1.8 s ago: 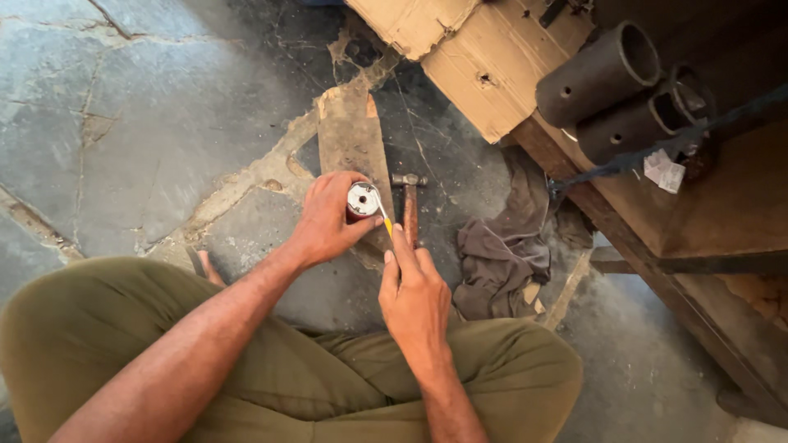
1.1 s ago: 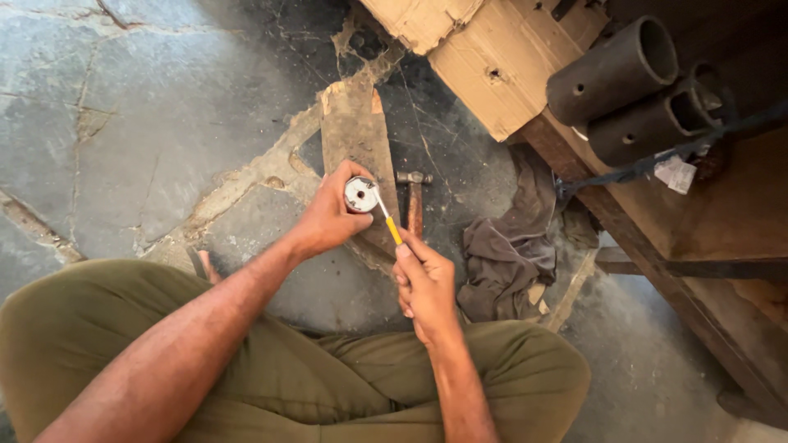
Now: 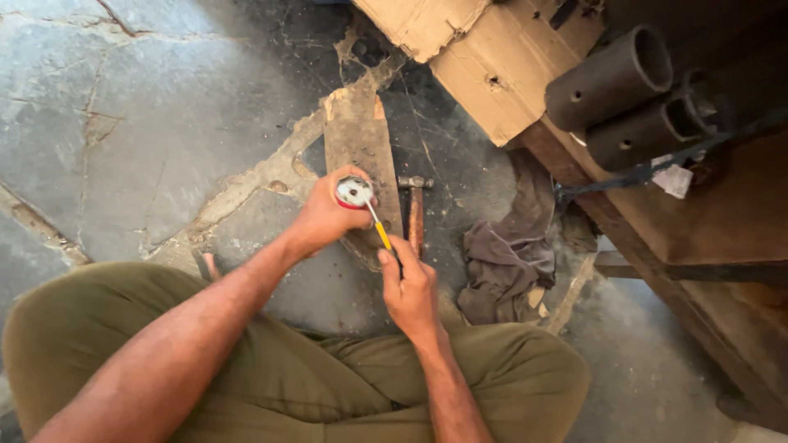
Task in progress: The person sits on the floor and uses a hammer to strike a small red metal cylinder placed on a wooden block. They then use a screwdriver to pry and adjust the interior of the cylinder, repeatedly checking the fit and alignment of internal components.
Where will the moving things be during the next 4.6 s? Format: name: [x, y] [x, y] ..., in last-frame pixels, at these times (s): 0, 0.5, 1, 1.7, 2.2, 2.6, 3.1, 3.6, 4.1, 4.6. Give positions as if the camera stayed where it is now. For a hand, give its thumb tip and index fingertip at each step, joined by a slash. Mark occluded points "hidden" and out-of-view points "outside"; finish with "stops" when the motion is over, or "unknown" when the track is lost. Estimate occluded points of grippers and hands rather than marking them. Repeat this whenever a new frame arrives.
small red metal cylinder: [353, 193] [359, 197] [365, 199] [366, 202] [361, 192] [340, 185] [356, 186] [356, 185] [341, 188] [320, 189]
yellow and green screwdriver: [383, 236] [390, 240] [387, 222] [382, 223] [366, 221] [370, 216] [395, 219] [383, 222] [369, 221] [343, 213]
left hand: [372, 219]/[369, 191] [376, 217]/[369, 186] [378, 216]/[373, 185] [386, 226]/[371, 188] [387, 221]/[365, 179] [376, 208]/[337, 174] [385, 208]/[367, 165] [377, 216]/[370, 177] [363, 216]/[356, 181] [338, 213]/[326, 176]
right hand: [386, 247]/[389, 232] [391, 257]/[399, 234] [384, 249]/[390, 219] [383, 248]/[384, 221] [366, 265]/[376, 219] [368, 264]/[386, 214] [393, 248]/[403, 218] [384, 251]/[385, 226] [369, 249]/[368, 223] [332, 242]/[348, 213]

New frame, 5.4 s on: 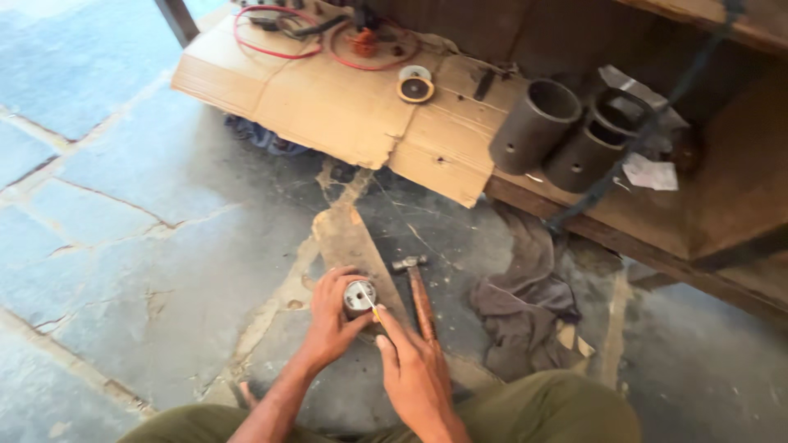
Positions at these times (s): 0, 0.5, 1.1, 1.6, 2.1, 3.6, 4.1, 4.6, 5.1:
yellow and green screwdriver: [376, 313] [381, 310] [369, 319] [380, 312] [407, 306] [385, 323] [387, 315] [428, 293] [424, 287]
right hand: [381, 337]/[379, 304] [389, 339]/[388, 309] [382, 341]/[375, 318] [381, 323]/[379, 302] [405, 323]/[410, 297] [388, 337]/[389, 320] [391, 332]/[392, 318] [428, 313]/[431, 293] [426, 309]/[430, 282]

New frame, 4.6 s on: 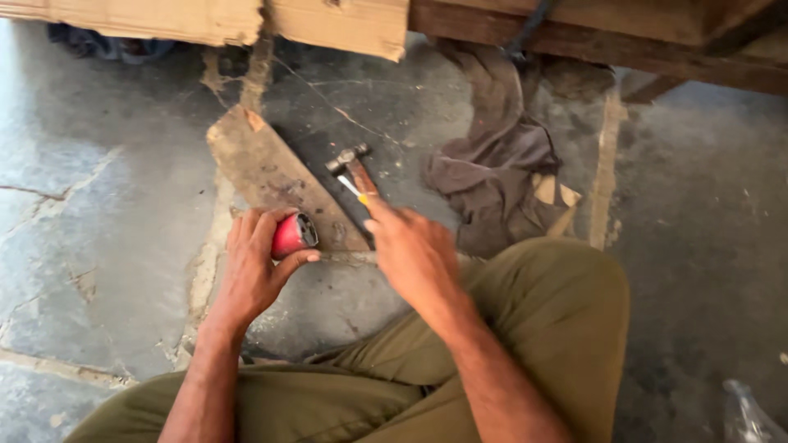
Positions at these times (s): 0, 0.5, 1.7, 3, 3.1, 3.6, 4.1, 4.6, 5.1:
small red metal cylinder: [293, 235] [282, 214] [284, 224] [203, 225] [198, 227] [199, 226] [193, 226] [180, 234] [183, 233]
yellow and green screwdriver: [363, 199] [339, 199] [373, 201] [335, 194] [326, 205] [337, 218] [361, 210] [379, 224] [379, 224]
left hand: [316, 256]/[289, 209] [300, 235]/[274, 192] [309, 244]/[284, 200] [203, 207]/[180, 209] [199, 205]/[176, 208] [204, 208]/[177, 212] [199, 206]/[171, 211] [188, 215]/[165, 218] [190, 208]/[159, 218]
right hand: [369, 223]/[368, 198] [352, 224]/[351, 190] [372, 211]/[377, 184] [365, 215]/[366, 192] [356, 221]/[356, 199] [361, 238]/[362, 217] [380, 213]/[396, 185] [291, 250]/[301, 182] [295, 250]/[286, 181]

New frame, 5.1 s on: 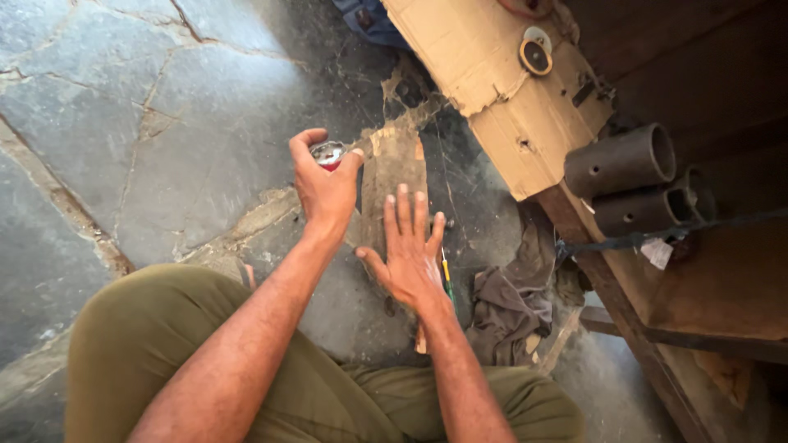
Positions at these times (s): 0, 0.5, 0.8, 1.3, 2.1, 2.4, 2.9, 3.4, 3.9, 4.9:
small red metal cylinder: [327, 156] [333, 154] [332, 156] [399, 213] [408, 220] [410, 221] [407, 221] [401, 217] [404, 219] [408, 221]
yellow and green screwdriver: [446, 272] [446, 272] [446, 272] [444, 261] [434, 241] [438, 235] [435, 231] [444, 232] [436, 231] [433, 240]
left hand: [357, 150]/[321, 129] [358, 153]/[321, 132] [357, 155]/[319, 132] [384, 219]/[411, 198] [427, 244]/[422, 205] [419, 235]/[420, 202] [421, 234]/[415, 204] [414, 233]/[411, 204] [418, 235]/[412, 206] [418, 239]/[415, 203]
right hand: [370, 237]/[409, 190] [362, 224]/[401, 174] [339, 257]/[369, 206] [437, 282]/[453, 270] [429, 280]/[440, 241] [430, 281]/[442, 241] [427, 270]/[438, 236] [444, 263]/[444, 234] [430, 270]/[435, 236] [426, 268]/[433, 240]

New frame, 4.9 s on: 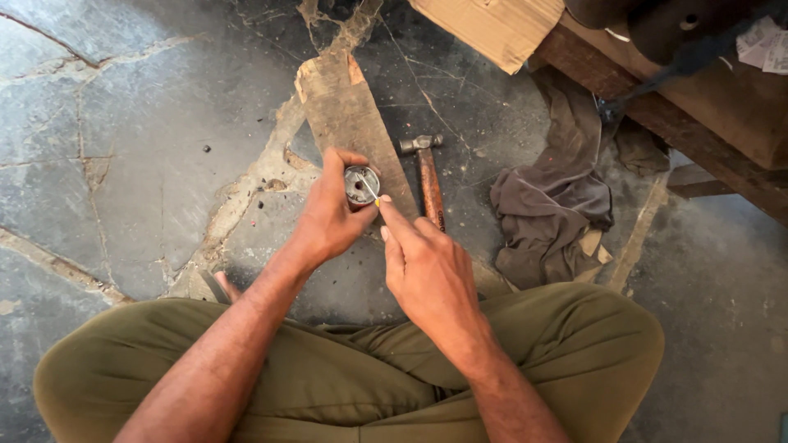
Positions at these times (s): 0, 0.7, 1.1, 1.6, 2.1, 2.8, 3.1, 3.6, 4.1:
yellow and green screwdriver: [377, 202] [369, 208] [374, 219] [381, 230] [375, 217] [392, 217] [387, 216] [383, 208] [372, 213]
left hand: [382, 199]/[359, 161] [368, 204]/[346, 154] [372, 204]/[350, 161] [392, 214]/[368, 179] [370, 203]/[361, 179] [371, 203]/[360, 178] [368, 202]/[361, 179] [363, 207]/[356, 175] [374, 206]/[353, 171]
right hand: [385, 235]/[383, 199] [392, 248]/[373, 211] [386, 234]/[382, 205] [394, 246]/[383, 233] [380, 232]/[373, 220] [397, 232]/[403, 214] [392, 232]/[395, 213] [395, 239]/[391, 203] [376, 247]/[381, 207]

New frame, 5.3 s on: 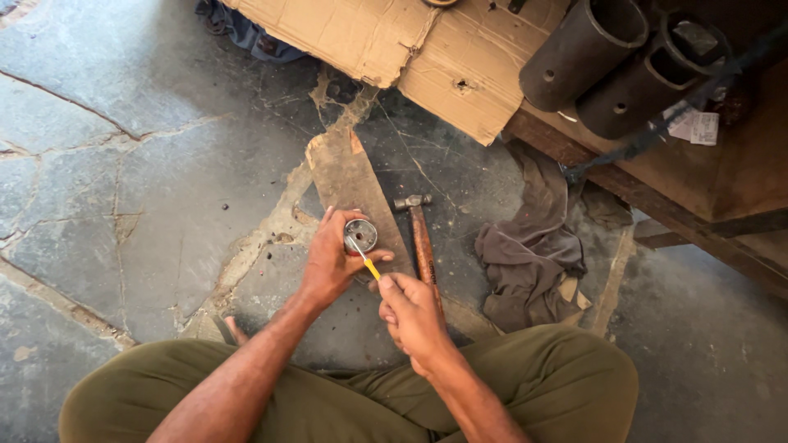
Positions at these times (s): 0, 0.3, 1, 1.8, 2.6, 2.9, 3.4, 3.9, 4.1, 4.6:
yellow and green screwdriver: [372, 268] [364, 266] [373, 269] [367, 270] [360, 264] [369, 269] [361, 267] [368, 269] [364, 263] [429, 227]
left hand: [389, 258]/[360, 220] [392, 259]/[361, 222] [389, 256]/[358, 215] [390, 254]/[359, 218] [389, 248]/[354, 217] [390, 251]/[356, 217] [384, 247]/[353, 214] [379, 245]/[347, 212] [379, 239]/[350, 207] [371, 253]/[354, 212]
right hand: [386, 279]/[372, 291] [386, 274]/[364, 285] [379, 282]/[382, 281] [365, 292]/[374, 275] [368, 275]/[366, 276] [368, 288]/[376, 281] [369, 274]/[358, 286] [369, 287]/[373, 272] [361, 279]/[366, 255] [427, 254]/[441, 229]

